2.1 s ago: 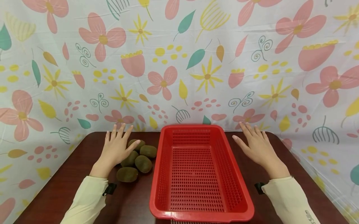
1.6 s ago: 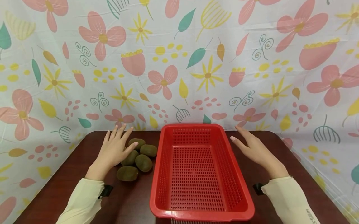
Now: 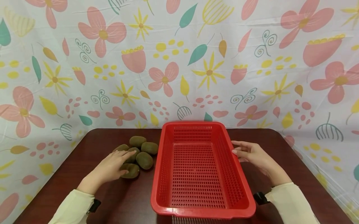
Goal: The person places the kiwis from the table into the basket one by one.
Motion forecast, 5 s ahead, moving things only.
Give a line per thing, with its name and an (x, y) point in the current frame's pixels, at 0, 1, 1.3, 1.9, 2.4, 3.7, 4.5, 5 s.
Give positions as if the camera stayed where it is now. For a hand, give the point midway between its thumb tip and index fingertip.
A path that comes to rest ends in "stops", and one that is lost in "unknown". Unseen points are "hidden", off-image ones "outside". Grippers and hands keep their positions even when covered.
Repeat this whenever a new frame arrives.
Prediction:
brown kiwi: (130, 171) (130, 171) (131, 170) (130, 165) (134, 154) (188, 141) (210, 175) (214, 189)
left hand: (138, 162) (138, 172) (138, 171) (137, 166) (141, 154) (196, 143) (218, 177) (222, 182)

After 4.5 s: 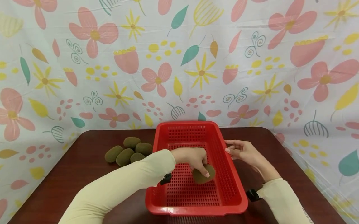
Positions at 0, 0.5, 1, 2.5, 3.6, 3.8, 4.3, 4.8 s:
brown kiwi: (204, 174) (208, 187) (211, 192) stops
left hand: (211, 175) (216, 180) (218, 188) (210, 164) (152, 133) (149, 135) (151, 141) (154, 145)

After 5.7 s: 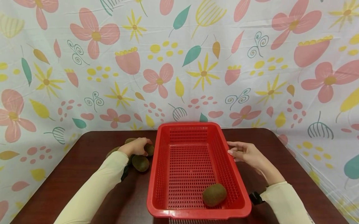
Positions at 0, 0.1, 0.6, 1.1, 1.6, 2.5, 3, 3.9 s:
brown kiwi: (148, 150) (148, 150) (147, 147) (143, 143) (142, 139) (153, 131) (169, 126) (178, 140)
left hand: (156, 150) (156, 150) (155, 147) (152, 141) (151, 136) (160, 131) (176, 126) (188, 138)

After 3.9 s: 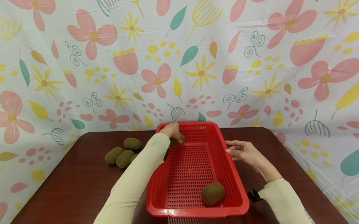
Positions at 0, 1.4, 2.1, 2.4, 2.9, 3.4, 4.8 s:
left hand: (186, 138) (185, 138) (172, 128) (161, 126) (148, 129) (139, 137) (142, 143)

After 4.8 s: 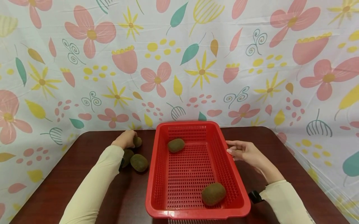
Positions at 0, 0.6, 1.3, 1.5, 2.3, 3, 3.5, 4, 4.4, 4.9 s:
brown kiwi: (135, 142) (134, 140) (137, 132) (138, 130) (155, 121) (184, 126) (195, 134) (199, 143) stops
left hand: (141, 143) (141, 140) (141, 134) (143, 131) (161, 122) (189, 126) (201, 135) (207, 143) stops

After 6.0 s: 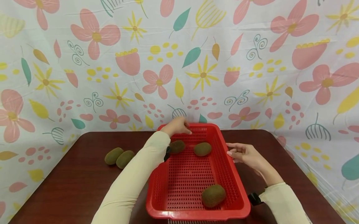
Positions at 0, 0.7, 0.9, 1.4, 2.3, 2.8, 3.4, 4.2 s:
brown kiwi: (114, 156) (114, 156) (114, 156) (114, 156) (114, 156) (114, 156) (114, 151) (127, 137)
left hand: (196, 131) (170, 121) (159, 124) (132, 139) (120, 153) (121, 153) (121, 149) (135, 135)

